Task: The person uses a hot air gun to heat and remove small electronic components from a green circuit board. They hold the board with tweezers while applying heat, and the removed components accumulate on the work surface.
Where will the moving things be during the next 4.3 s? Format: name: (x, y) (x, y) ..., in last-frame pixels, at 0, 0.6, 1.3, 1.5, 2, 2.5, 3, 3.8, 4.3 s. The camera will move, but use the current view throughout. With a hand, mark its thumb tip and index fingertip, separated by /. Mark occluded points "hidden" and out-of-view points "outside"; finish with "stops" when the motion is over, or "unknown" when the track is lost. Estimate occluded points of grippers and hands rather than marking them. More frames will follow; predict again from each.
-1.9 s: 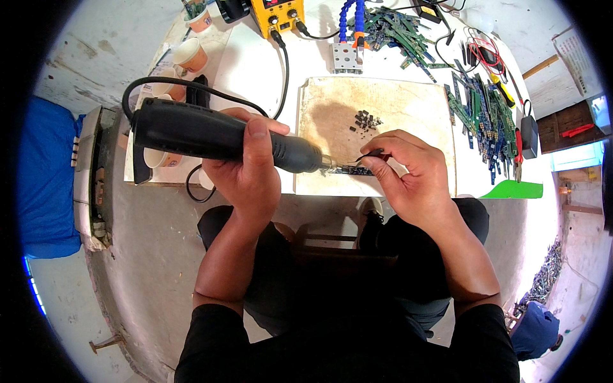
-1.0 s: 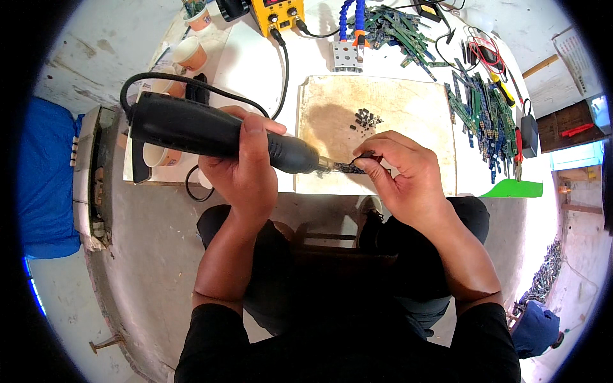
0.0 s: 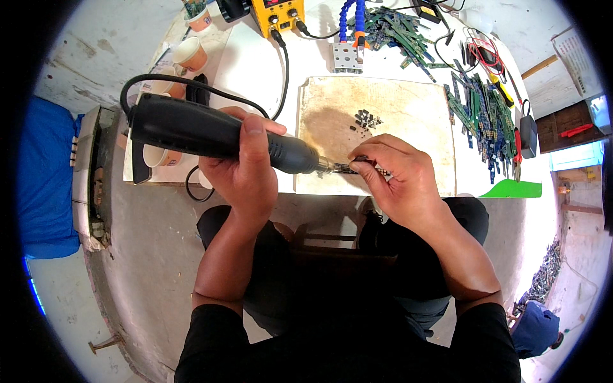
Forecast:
black tweezers: (360, 160) (361, 159) (361, 159) (355, 149) (353, 157) (354, 157) (361, 157) (378, 122) (373, 132)
left hand: (254, 117)/(261, 122) (255, 116)/(259, 120) (249, 117)/(251, 115) (235, 113)/(235, 109) (234, 116)/(235, 114) (235, 116)/(234, 113) (242, 117)/(243, 112) (241, 117)/(249, 118) (242, 117)/(252, 121)
right hand: (360, 165)/(360, 158) (360, 166)/(360, 157) (360, 165)/(361, 156) (360, 163)/(359, 153) (357, 166)/(354, 156) (358, 166)/(356, 155) (362, 165)/(363, 157) (377, 129)/(377, 120) (379, 135)/(379, 130)

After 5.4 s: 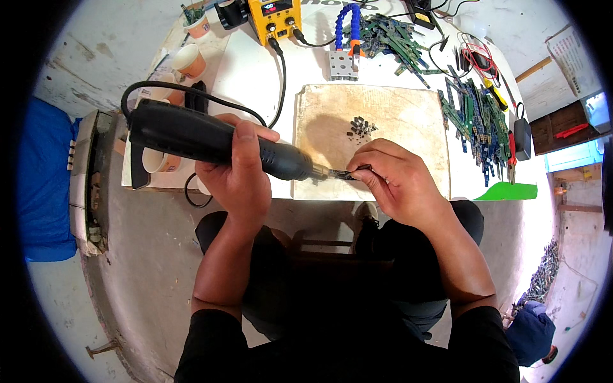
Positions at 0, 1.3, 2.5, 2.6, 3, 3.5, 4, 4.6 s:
black tweezers: (359, 169) (359, 172) (379, 140) (378, 141) (381, 144) (362, 170) (358, 174) (378, 138)
right hand: (362, 174)/(359, 168) (362, 176)/(357, 172) (383, 143)/(379, 136) (384, 143)/(381, 136) (382, 148)/(380, 142) (365, 175)/(361, 172) (363, 178)/(358, 174) (382, 141)/(380, 134)

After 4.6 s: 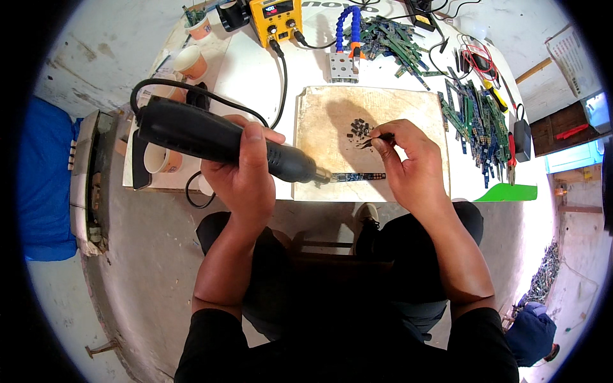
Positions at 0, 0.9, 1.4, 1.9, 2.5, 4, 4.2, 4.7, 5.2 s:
black hot air gun: (225, 141) (225, 142) (237, 142) stops
black tweezers: (377, 140) (367, 166) stops
left hand: (252, 127)/(257, 129) (251, 127)/(257, 129) (270, 127)/(272, 128) (271, 127)/(270, 123) (270, 129)/(269, 121) (272, 130)/(270, 123) stops
right hand: (381, 143)/(379, 136) (370, 170)/(367, 166) stops

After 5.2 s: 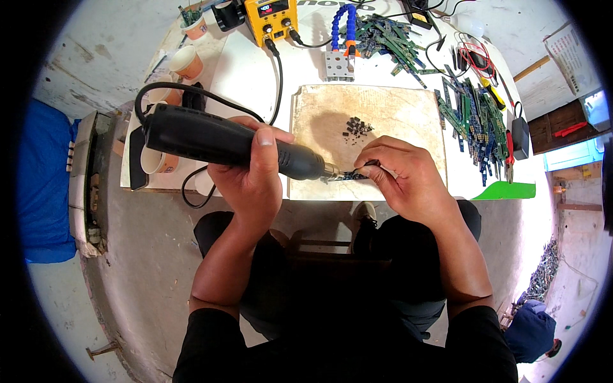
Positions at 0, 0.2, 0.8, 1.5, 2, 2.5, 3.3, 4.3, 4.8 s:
black tweezers: (366, 166) (366, 166) (368, 163) (366, 164) (367, 163) (366, 163) (377, 132) (369, 161) (369, 161)
left hand: (267, 128)/(265, 126) (268, 129)/(266, 127) (261, 128)/(262, 121) (263, 128)/(263, 122) (263, 128)/(261, 120) (262, 130)/(261, 121) (252, 126)/(255, 122) stops
right hand: (370, 171)/(367, 165) (371, 170)/(368, 165) (370, 169)/(367, 162) (370, 169)/(367, 164) (369, 169)/(366, 162) (368, 169)/(365, 162) (378, 136)/(377, 129) (369, 168)/(366, 163) unknown

